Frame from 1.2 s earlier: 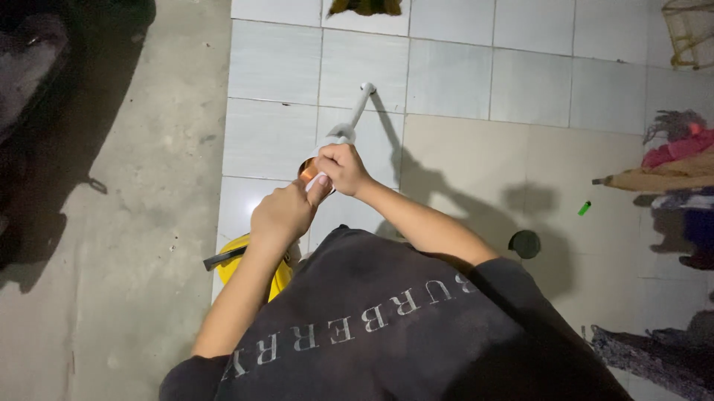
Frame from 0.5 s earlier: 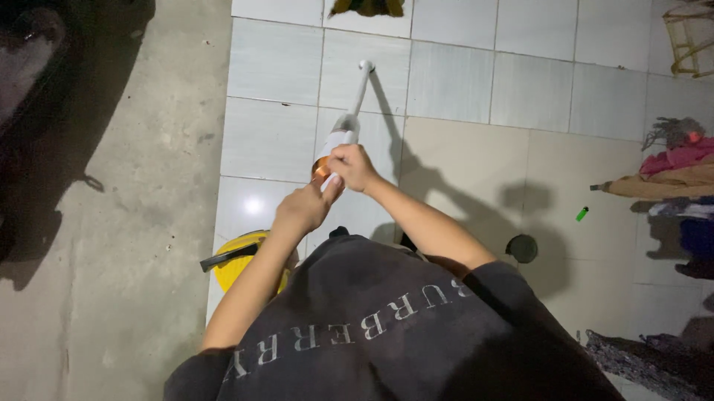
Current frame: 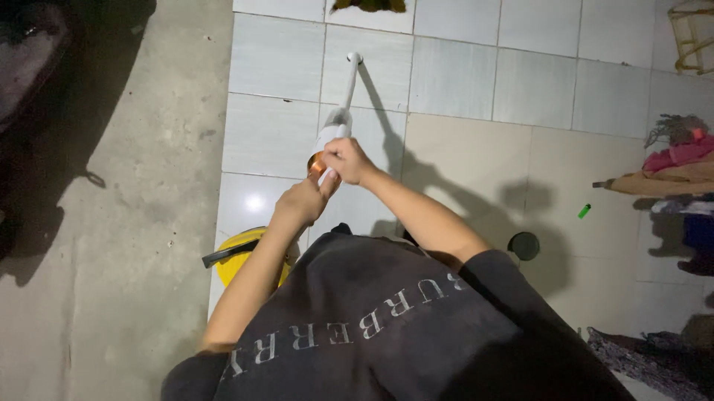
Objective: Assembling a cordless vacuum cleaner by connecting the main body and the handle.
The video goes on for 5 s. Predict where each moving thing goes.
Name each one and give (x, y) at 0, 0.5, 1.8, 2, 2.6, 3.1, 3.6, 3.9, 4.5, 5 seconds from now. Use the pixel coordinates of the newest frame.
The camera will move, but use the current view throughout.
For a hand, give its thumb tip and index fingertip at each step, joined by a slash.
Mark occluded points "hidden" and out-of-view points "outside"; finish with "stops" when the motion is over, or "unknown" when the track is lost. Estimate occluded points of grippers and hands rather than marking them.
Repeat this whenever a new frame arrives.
white cordless stick vacuum cleaner: (331, 136) (313, 155) outside outside outside outside outside outside outside outside
left hand: (336, 171)/(319, 176) (309, 197)/(296, 209) outside/(284, 21) outside outside outside outside outside outside outside
right hand: (325, 156)/(332, 160) (298, 178)/(302, 185) outside outside outside outside outside outside outside outside

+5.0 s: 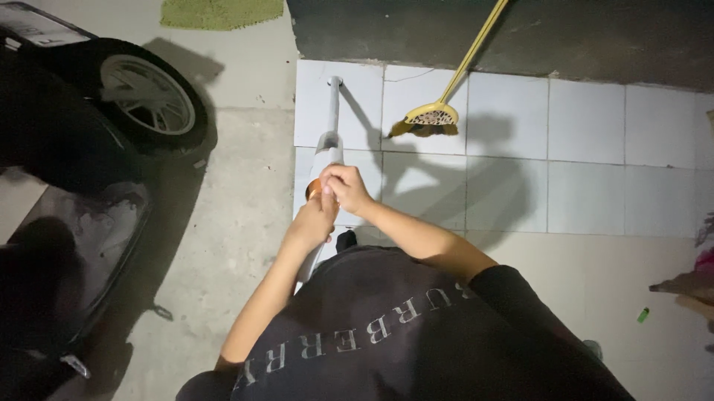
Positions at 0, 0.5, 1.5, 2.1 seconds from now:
white cordless stick vacuum cleaner: (327, 162) (316, 152) (307, 155) (303, 165)
left hand: (329, 184)/(332, 204) (319, 177)/(321, 196) (312, 183)/(318, 204) (301, 194)/(310, 215)
right hand: (329, 180)/(324, 185) (319, 170)/(315, 176) (310, 175)/(307, 182) (301, 187)/(296, 191)

